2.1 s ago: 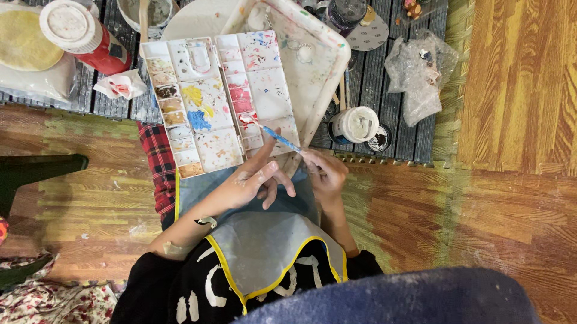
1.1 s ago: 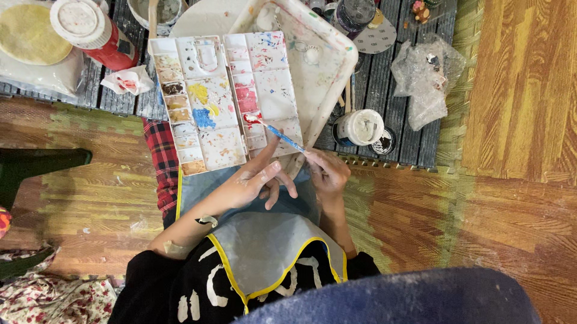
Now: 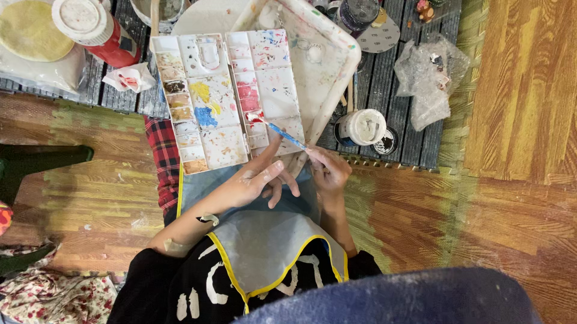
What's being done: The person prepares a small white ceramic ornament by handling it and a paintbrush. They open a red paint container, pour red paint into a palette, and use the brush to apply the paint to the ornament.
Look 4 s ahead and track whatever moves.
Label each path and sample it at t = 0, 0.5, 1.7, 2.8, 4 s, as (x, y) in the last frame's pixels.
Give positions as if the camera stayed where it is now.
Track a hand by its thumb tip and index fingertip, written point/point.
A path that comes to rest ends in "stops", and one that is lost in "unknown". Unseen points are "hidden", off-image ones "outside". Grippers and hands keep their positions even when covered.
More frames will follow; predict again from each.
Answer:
blue-handled paintbrush: (288, 136) (287, 135) (381, 146) (397, 142) (288, 141)
left hand: (278, 163)/(280, 128) (278, 163)/(280, 129) (279, 181)/(286, 153) (271, 177)/(282, 152) (285, 172)/(280, 126)
right hand: (311, 155)/(309, 149) (313, 153)/(312, 146) (402, 151)/(398, 150) (426, 153)/(420, 151) (313, 165)/(313, 157)

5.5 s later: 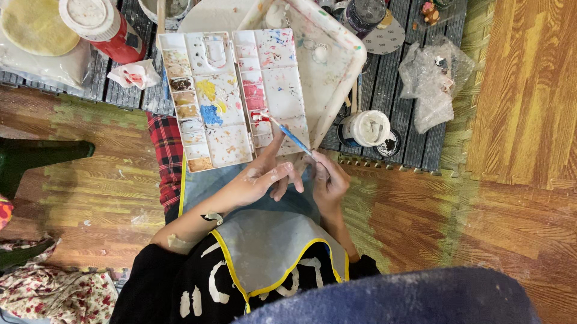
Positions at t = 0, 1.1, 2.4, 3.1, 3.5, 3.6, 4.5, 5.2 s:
right hand: (318, 162)/(316, 152) (319, 160)/(316, 150) (328, 161)/(323, 151) (322, 159)/(318, 150) (320, 160)/(316, 150) (321, 160)/(317, 151) (319, 157)/(313, 147) (325, 153)/(319, 145)

